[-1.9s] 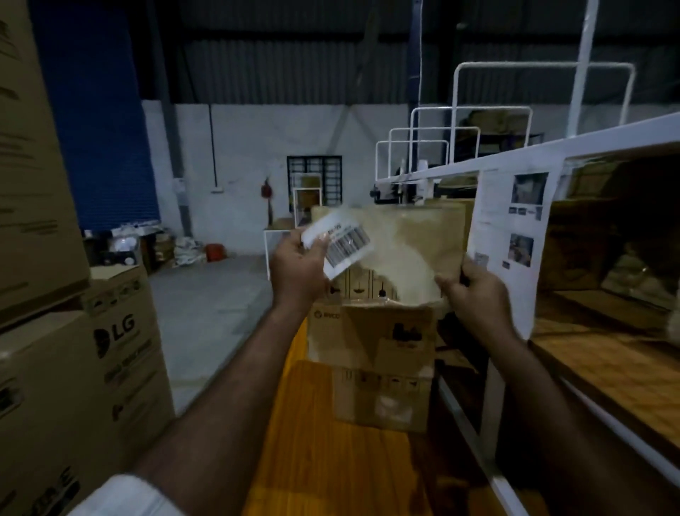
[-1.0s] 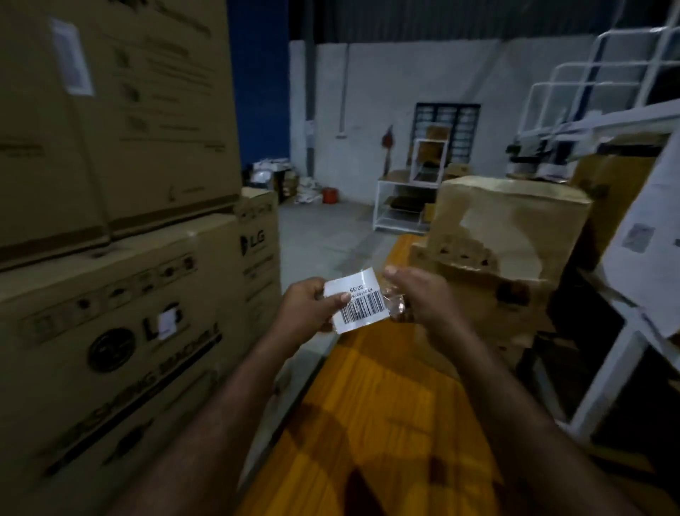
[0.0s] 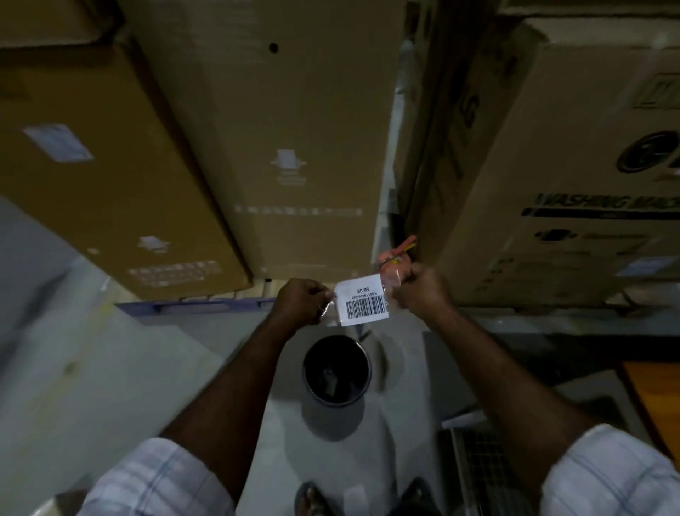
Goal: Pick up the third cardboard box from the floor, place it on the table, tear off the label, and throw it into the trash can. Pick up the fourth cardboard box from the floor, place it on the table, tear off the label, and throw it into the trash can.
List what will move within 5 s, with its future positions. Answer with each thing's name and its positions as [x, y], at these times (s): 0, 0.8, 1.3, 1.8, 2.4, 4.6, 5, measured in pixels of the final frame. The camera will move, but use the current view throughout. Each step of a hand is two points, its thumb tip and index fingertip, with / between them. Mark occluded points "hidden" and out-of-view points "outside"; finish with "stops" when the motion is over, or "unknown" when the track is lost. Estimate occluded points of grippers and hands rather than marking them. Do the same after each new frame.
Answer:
white barcode label with clear tape: [361, 300] [345, 351] [314, 366] hidden hidden hidden hidden
left hand: [329, 297]/[329, 304] [290, 382]/[291, 387] [282, 406]/[284, 419] outside outside unknown
right hand: [387, 296]/[394, 289] [352, 342]/[356, 343] [338, 364]/[338, 365] outside outside unknown

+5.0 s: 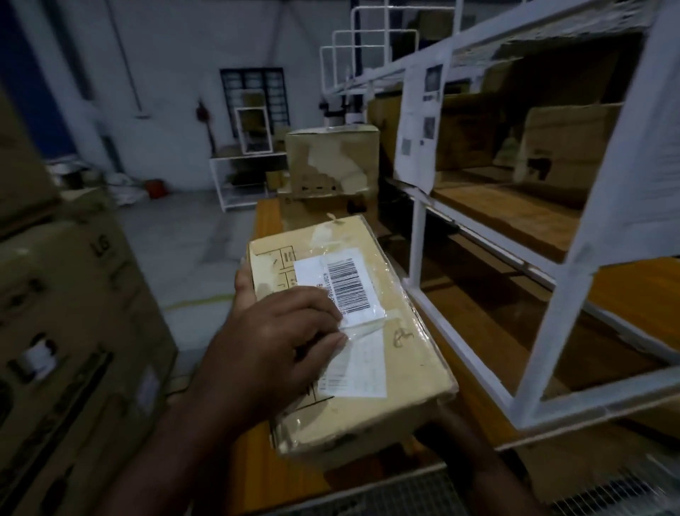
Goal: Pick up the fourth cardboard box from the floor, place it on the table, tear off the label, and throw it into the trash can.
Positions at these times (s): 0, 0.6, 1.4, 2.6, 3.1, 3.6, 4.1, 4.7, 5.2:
worn cardboard box with white sticker: [345, 335] [366, 320] [353, 312] [343, 317] [342, 318] [339, 309] [340, 312] [344, 314] [346, 309]
barcode label with cardboard residue: [340, 287] [342, 265] [340, 262] [331, 264] [337, 265] [335, 255] [330, 243] [335, 240] [345, 234]
left hand: [340, 332]/[334, 337] [355, 284]/[350, 292] [355, 265]/[347, 276] [342, 267]/[341, 274] [340, 286]/[341, 273] [325, 266]/[325, 273] [326, 278]/[314, 262] [321, 262]/[315, 250] [323, 235]/[323, 240]

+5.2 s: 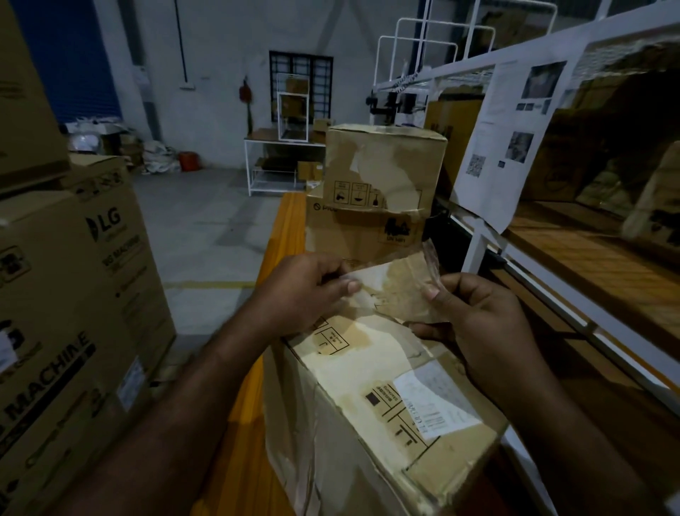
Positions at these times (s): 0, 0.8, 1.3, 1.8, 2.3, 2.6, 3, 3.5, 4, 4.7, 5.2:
worn cardboard box with white sticker: [377, 404] [373, 411] [375, 413] [377, 414] [381, 440] [387, 445] [386, 466] [390, 473] [389, 499] [378, 434] [364, 27]
barcode label with cardboard residue: [393, 287] [385, 274] [396, 273] [377, 264] [376, 252] [366, 254] [367, 259] [354, 254] [347, 268] [289, 272] outside
left hand: [360, 281]/[358, 288] [357, 286]/[343, 283] [387, 264]/[385, 266] [369, 262]/[358, 257] [366, 254]/[354, 252] [352, 255]/[342, 250] [348, 262]/[342, 263] [337, 261]/[337, 276] [333, 273]/[324, 295] [271, 280]/[293, 315] outside
right hand: [428, 284]/[419, 290] [424, 264]/[409, 265] [350, 388]/[378, 318] [320, 404]/[369, 347] [288, 430]/[369, 342] [290, 394]/[341, 340] [327, 429]/[395, 341] [273, 462]/[318, 395] outside/[268, 430] [443, 365]/[496, 321] outside

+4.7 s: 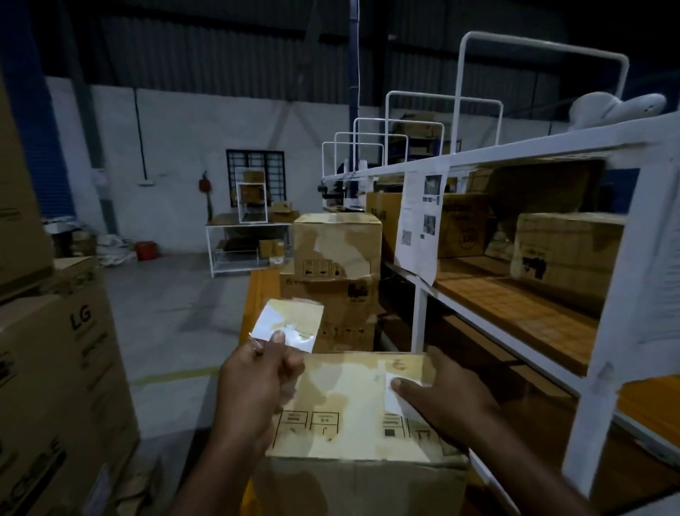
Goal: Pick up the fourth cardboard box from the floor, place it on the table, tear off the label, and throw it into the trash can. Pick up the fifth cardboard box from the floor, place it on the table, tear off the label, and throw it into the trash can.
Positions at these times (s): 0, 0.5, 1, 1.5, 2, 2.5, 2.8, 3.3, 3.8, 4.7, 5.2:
worn cardboard box with white sticker: [359, 431] [319, 198] [336, 137] [344, 189] stops
barcode label with cardboard residue: [288, 326] [222, 106] [273, 69] [314, 152] [314, 193] [95, 508] outside hidden hidden hidden hidden
left hand: [277, 332]/[293, 354] [214, 117]/[227, 134] [264, 96]/[266, 112] [302, 168]/[307, 175] [296, 207]/[296, 215] outside unknown
right hand: [394, 375]/[425, 342] [354, 156]/[400, 106] [366, 127]/[402, 82] [367, 186]/[374, 170] [335, 194]/[343, 174] [145, 464]/[149, 453] outside unknown

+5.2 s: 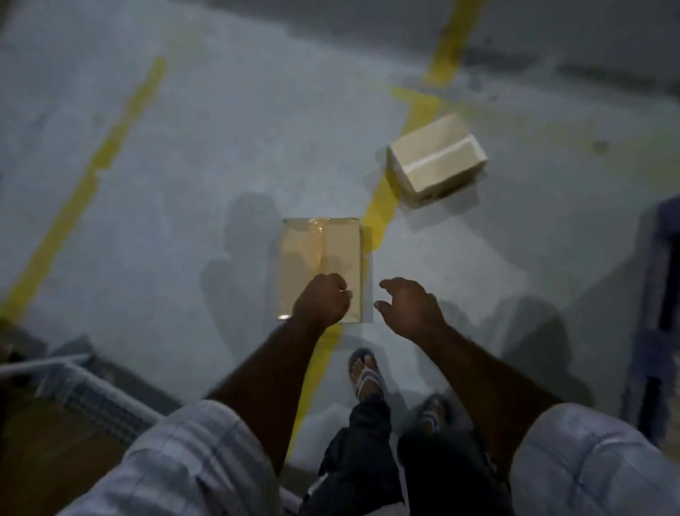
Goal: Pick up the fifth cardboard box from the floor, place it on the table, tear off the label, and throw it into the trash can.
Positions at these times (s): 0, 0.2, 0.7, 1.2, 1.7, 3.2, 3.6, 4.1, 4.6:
flat cardboard box with hazard sticker: [321, 268] [321, 268] [322, 266] [334, 268] [329, 268] outside hidden hidden hidden
left hand: [347, 292]/[342, 292] [286, 303]/[281, 305] [283, 300]/[276, 305] [299, 299]/[293, 307] [294, 298]/[284, 300] unknown
right hand: [376, 302]/[381, 283] [337, 280]/[344, 263] [339, 275]/[354, 272] [342, 285]/[346, 288] [340, 290]/[345, 296] unknown

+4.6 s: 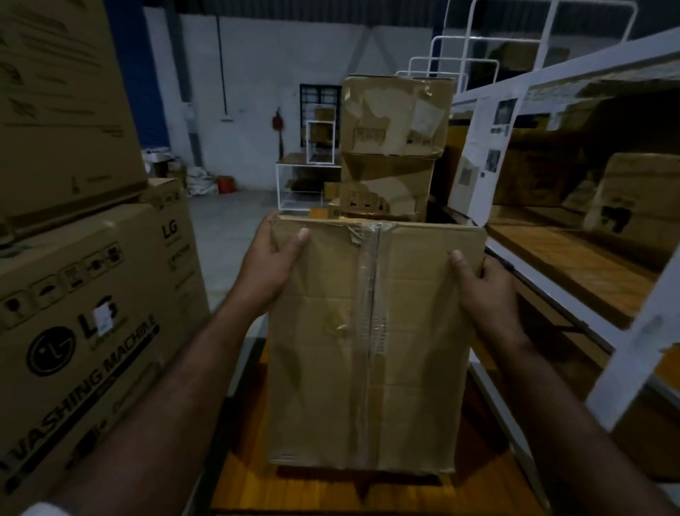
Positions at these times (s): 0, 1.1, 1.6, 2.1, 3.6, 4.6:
flat cardboard box with hazard sticker: [370, 343] [368, 356] [364, 338] [393, 319] [321, 333] [302, 348]
white barcode label marked 50/19: hidden hidden [323, 300] [374, 284] [344, 325] [338, 342]
left hand: [305, 225]/[288, 206] [310, 309]/[295, 330] [369, 333]/[372, 307] [420, 336]/[378, 279] [372, 328]/[373, 274] [363, 338]/[375, 283]
right hand: [458, 248]/[462, 250] [422, 324]/[423, 330] unknown

